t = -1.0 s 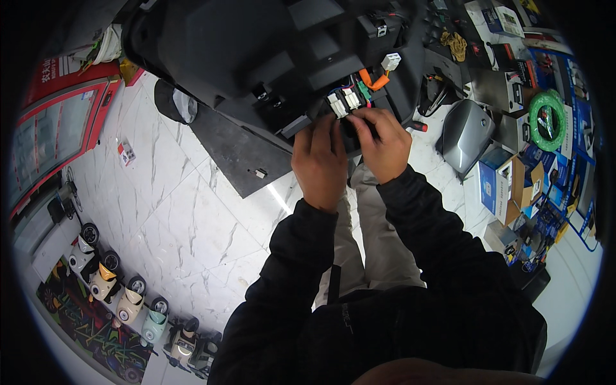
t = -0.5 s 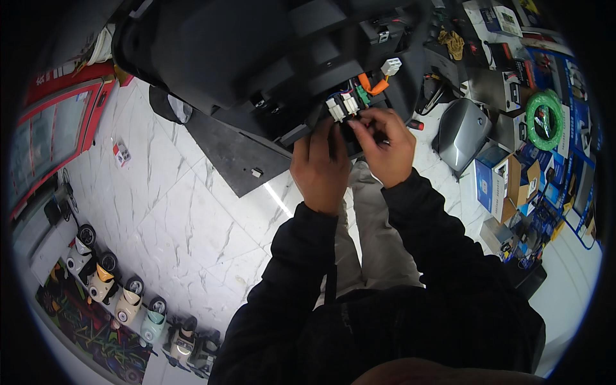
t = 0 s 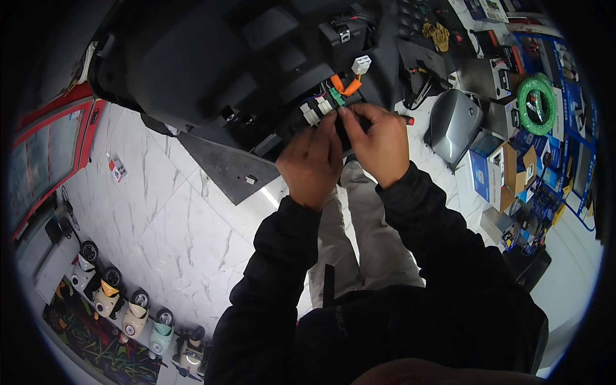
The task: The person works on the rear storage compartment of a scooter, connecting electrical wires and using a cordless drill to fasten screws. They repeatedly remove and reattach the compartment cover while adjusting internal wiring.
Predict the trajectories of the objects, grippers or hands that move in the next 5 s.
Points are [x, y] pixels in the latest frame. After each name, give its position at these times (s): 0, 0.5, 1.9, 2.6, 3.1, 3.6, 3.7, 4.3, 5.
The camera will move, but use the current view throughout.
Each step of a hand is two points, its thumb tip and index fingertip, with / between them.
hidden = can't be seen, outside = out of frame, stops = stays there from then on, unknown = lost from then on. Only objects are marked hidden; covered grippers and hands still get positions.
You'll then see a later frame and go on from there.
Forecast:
wiring harness with white, green and orange connectors: [327, 102] [328, 103] [318, 95] [314, 96] [323, 98] stops
left hand: [329, 127]/[333, 114] [330, 128]/[334, 113] [302, 80]/[319, 76] [312, 82]/[302, 78] [313, 85]/[316, 80] [320, 85]/[324, 83] [321, 86]/[324, 85] [315, 89]/[318, 87] [303, 93]/[311, 91]
right hand: [344, 112]/[351, 110] [343, 107]/[347, 117] [319, 109]/[321, 119] [319, 106]/[320, 116] [324, 109]/[329, 105] [325, 107]/[329, 104] [325, 108]/[329, 105] [324, 110]/[329, 103] [320, 113]/[328, 105]

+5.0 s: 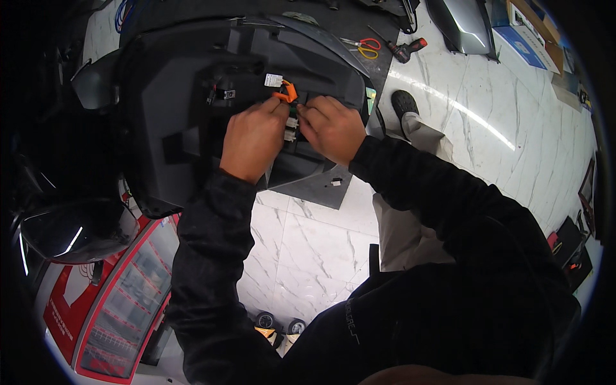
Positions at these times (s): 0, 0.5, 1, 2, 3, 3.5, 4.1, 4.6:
small metal screw: hidden hidden hidden hidden [348, 144] [336, 163] [316, 191] [341, 184]
left hand: [276, 121]/[280, 115] [282, 117]/[283, 107] [275, 124]/[284, 107] [289, 197]/[273, 195] [362, 147]/[356, 150] [351, 145]/[349, 145] [318, 195]/[313, 191] [334, 189]/[335, 183]
right hand: [303, 121]/[302, 111] [302, 121]/[302, 109] [298, 124]/[295, 108] [368, 139]/[365, 129] [414, 116]/[416, 111] [403, 38]/[408, 31] [405, 42]/[396, 35] [412, 46]/[396, 35]

